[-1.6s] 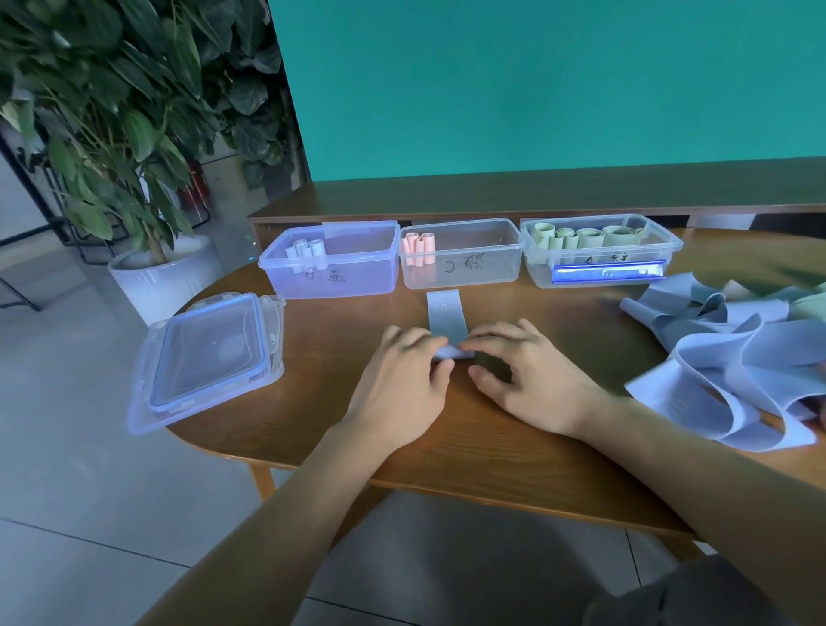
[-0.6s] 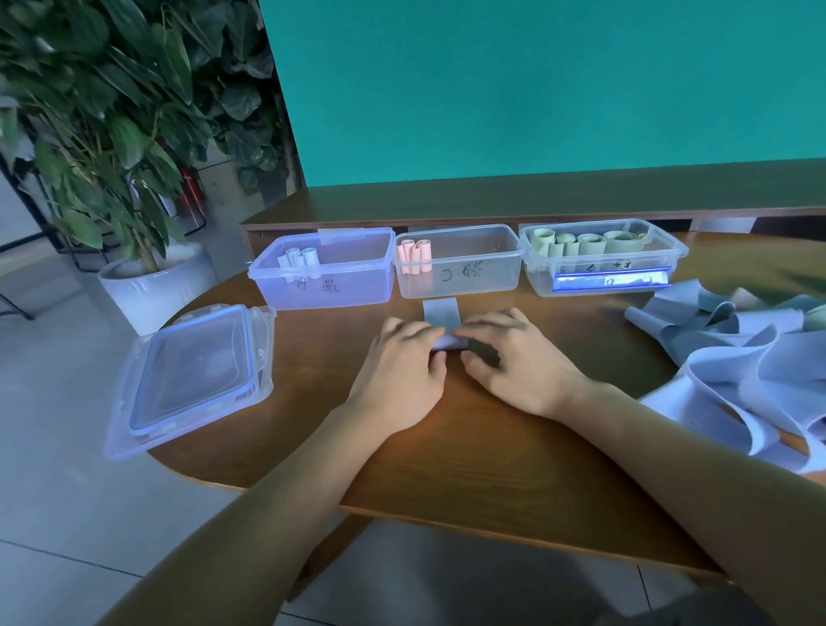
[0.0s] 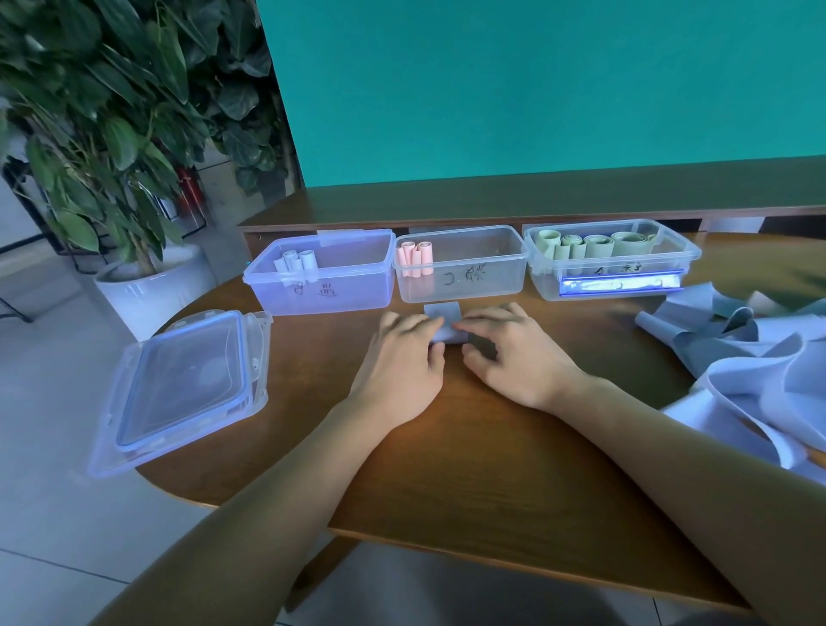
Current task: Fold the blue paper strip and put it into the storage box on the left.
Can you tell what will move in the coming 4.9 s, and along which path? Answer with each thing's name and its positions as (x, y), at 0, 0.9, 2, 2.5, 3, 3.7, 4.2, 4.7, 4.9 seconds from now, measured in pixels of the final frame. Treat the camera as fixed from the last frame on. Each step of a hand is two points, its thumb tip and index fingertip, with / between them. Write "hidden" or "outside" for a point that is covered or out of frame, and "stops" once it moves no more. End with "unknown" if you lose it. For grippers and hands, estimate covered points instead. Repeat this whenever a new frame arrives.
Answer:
blue paper strip: (447, 324) (445, 314) (438, 297) (367, 255) (340, 238) (326, 266) stops
left hand: (435, 339)/(439, 313) (435, 320)/(442, 298) (432, 304)/(431, 284) (343, 257)/(349, 255) (312, 266)/(297, 258) (313, 268)/(302, 253) stops
right hand: (468, 347)/(453, 329) (464, 321)/(452, 305) (445, 300)/(443, 286) (376, 244)/(373, 244) (340, 225)/(348, 223) (315, 259)/(333, 254) (316, 259)/(326, 251) (332, 255)/(326, 254) (334, 251)/(331, 248)

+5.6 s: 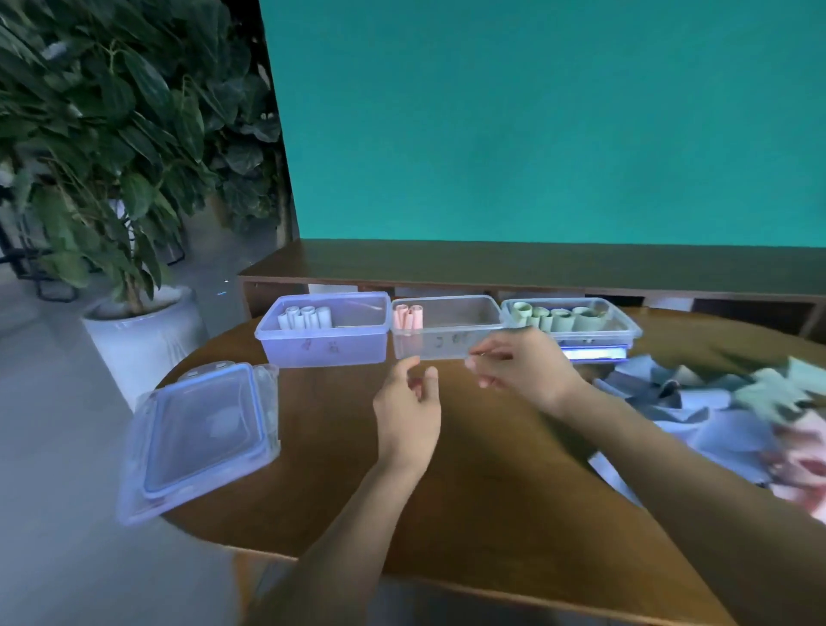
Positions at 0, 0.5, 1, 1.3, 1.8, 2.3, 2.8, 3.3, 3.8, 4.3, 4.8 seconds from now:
blue paper strip: hidden (702, 498) (706, 493) (698, 490) (688, 485) (685, 482) (634, 464) (524, 549) (629, 603) (588, 544) (508, 516)
left hand: (430, 367)/(420, 356) (675, 456)/(662, 437) (679, 460)/(667, 443) (695, 450)/(663, 432) (679, 453)/(669, 466) (679, 446)/(676, 458) (633, 406)/(636, 395) (528, 475)/(521, 489) (603, 345)/(601, 322) (612, 258)/(616, 266) (487, 355)/(491, 352)
right hand: (472, 363)/(472, 361) (749, 463)/(751, 476) (735, 516)/(734, 511) (715, 514)/(717, 512) (716, 495)/(699, 496) (714, 491)/(699, 494) (736, 387)/(700, 374) (584, 392)/(564, 382) (621, 295)/(613, 280) (692, 240)/(662, 218) (521, 357)/(515, 354)

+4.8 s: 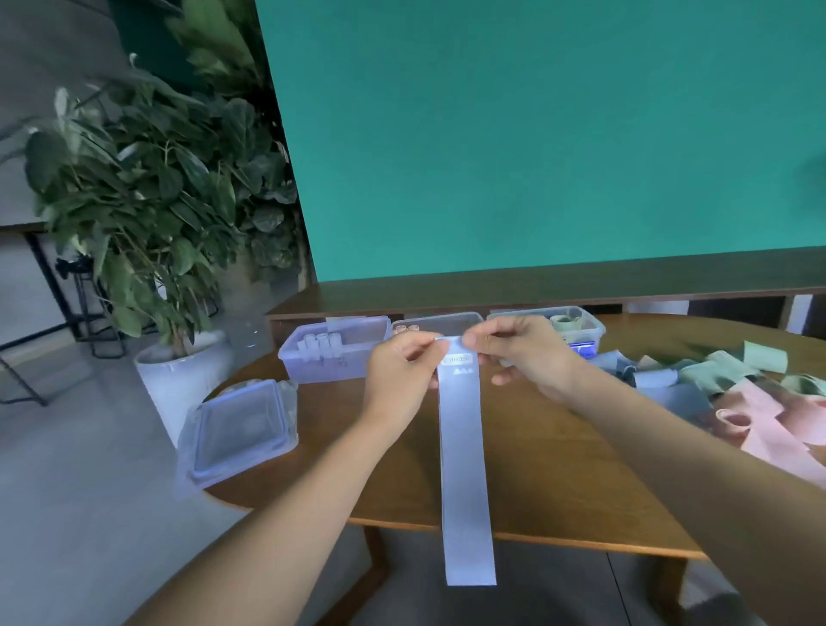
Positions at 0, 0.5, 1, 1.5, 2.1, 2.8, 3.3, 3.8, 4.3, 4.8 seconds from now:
blue paper strip: (463, 458) (463, 466) (460, 449) (455, 437) stops
left hand: (442, 341)/(444, 338) (438, 374)/(439, 374) (432, 371)/(425, 362) (437, 427)/(438, 415) (454, 496)/(450, 484) (460, 500)/(454, 491) (464, 498)/(456, 499) (458, 479)/(448, 482) (450, 486)/(458, 491) (458, 486)/(453, 491)
right hand: (465, 339)/(466, 340) (453, 373)/(456, 373) (458, 368)/(460, 365) (464, 431)/(462, 420) (474, 507)/(476, 495) (481, 503)/(480, 499) (479, 497)/(476, 498) (470, 488)/(481, 491) (474, 491)/(464, 496) (471, 492)/(468, 493)

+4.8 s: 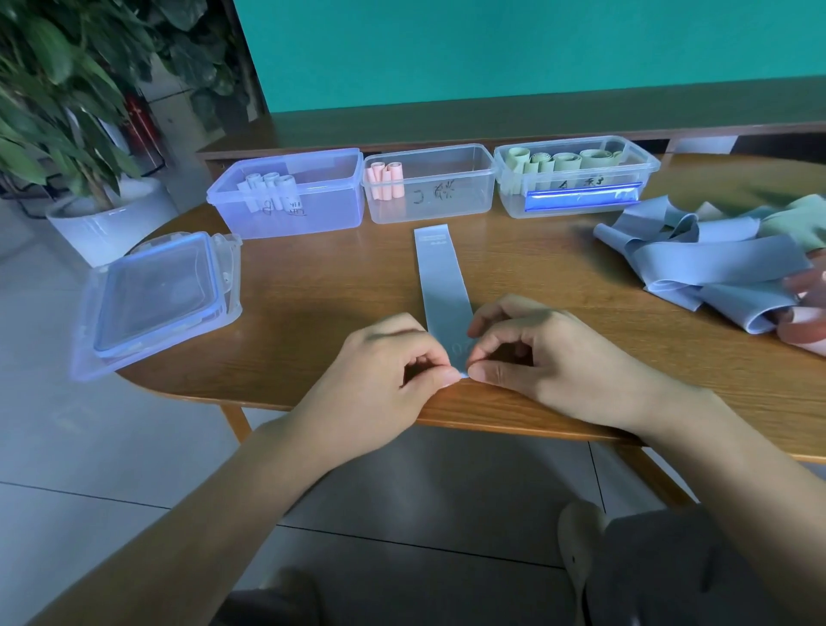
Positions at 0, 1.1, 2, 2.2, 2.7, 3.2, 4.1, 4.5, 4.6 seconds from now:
blue paper strip: (445, 302) (445, 294) (445, 289) (444, 288) (445, 284) (444, 281) (449, 300) stops
left hand: (456, 368)/(447, 373) (452, 353)/(457, 356) (447, 344)/(446, 340) (447, 342)/(449, 329) (445, 335)/(447, 327) (442, 333)/(449, 319) (451, 349)/(451, 349) (455, 349)/(451, 326) (452, 351)/(453, 334)
right hand: (472, 375)/(469, 376) (473, 360)/(475, 358) (475, 342)/(471, 345) (471, 349)/(467, 346) (475, 333)/(469, 332) (475, 332)/(465, 326) (486, 347)/(476, 339) (478, 343)/(468, 337) (479, 341)/(468, 336)

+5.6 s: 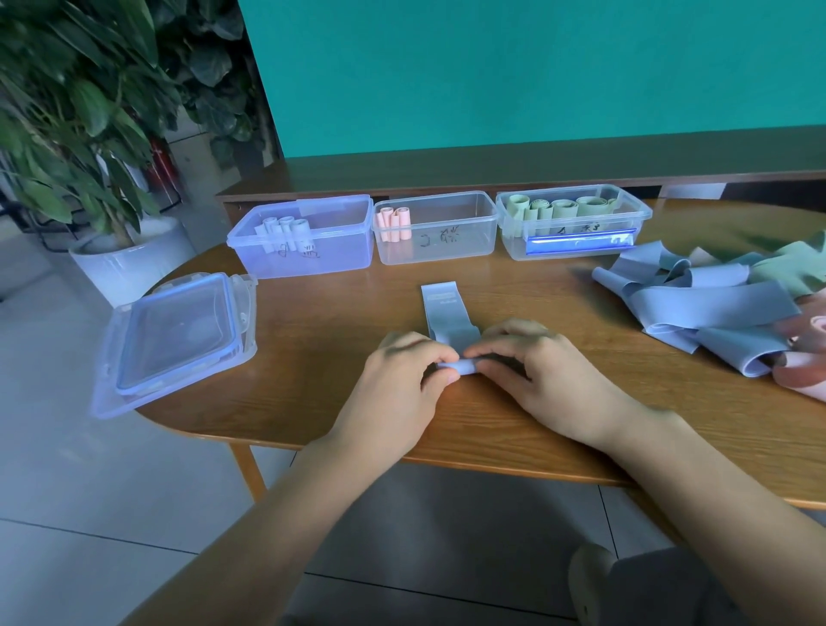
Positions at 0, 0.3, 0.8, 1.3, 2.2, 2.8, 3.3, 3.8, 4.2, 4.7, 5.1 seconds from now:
blue paper strip: (450, 330) (450, 330) (449, 325) (448, 320) (448, 312) (447, 308) (445, 301) (443, 295) (443, 291) (443, 285) (439, 276)
left hand: (450, 367)/(455, 356) (449, 366)/(454, 346) (442, 355)/(448, 346) (445, 348)/(450, 335) (445, 327)/(448, 308) (439, 319)/(442, 297) (436, 310)/(441, 290) (437, 306)/(441, 281) (436, 304)/(438, 279) (435, 294)/(434, 262) (434, 286)/(433, 261)
right hand: (479, 362)/(465, 355) (479, 360)/(468, 358) (477, 354)/(468, 346) (475, 344)/(463, 335) (471, 334)/(459, 320) (471, 325)/(457, 309) (470, 309)/(456, 298) (463, 297)/(449, 287) (463, 298)/(451, 281) (459, 291)/(448, 272) (451, 275)/(442, 269)

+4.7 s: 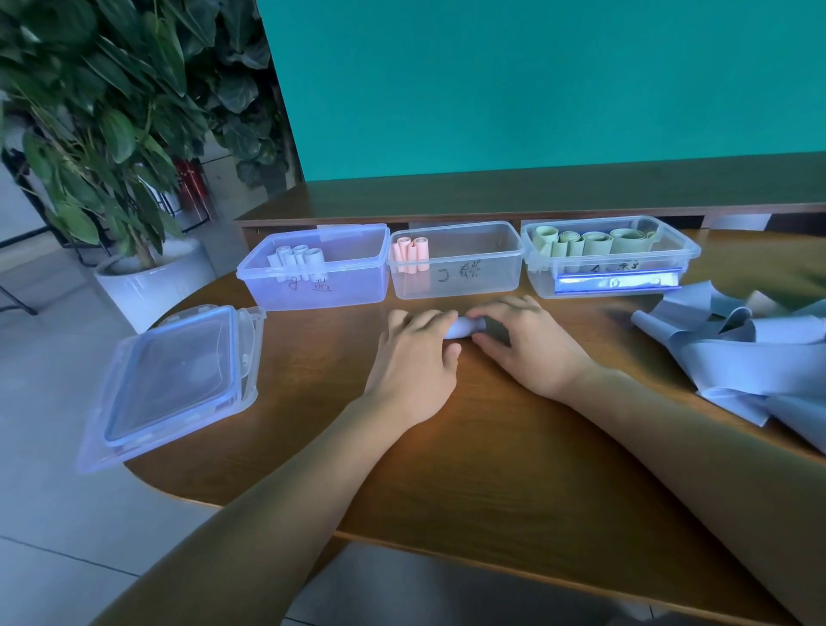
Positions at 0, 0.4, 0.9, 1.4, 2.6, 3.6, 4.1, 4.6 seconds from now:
blue paper strip: (462, 328) (456, 315) (449, 304) (401, 285) (326, 243) (316, 247) (318, 249) (307, 241)
left hand: (452, 338)/(452, 302) (452, 328)/(451, 299) (449, 308)/(448, 293) (413, 292)/(410, 274) (306, 264)/(287, 256) (308, 260)/(283, 250) (312, 260)/(284, 249) (316, 262)/(289, 248)
right hand: (479, 335)/(468, 313) (470, 316)/(461, 308) (464, 301)/(461, 293) (431, 297)/(424, 277) (337, 243)/(347, 243) (319, 256)/(336, 245) (337, 251)/(340, 241) (353, 226)/(357, 217)

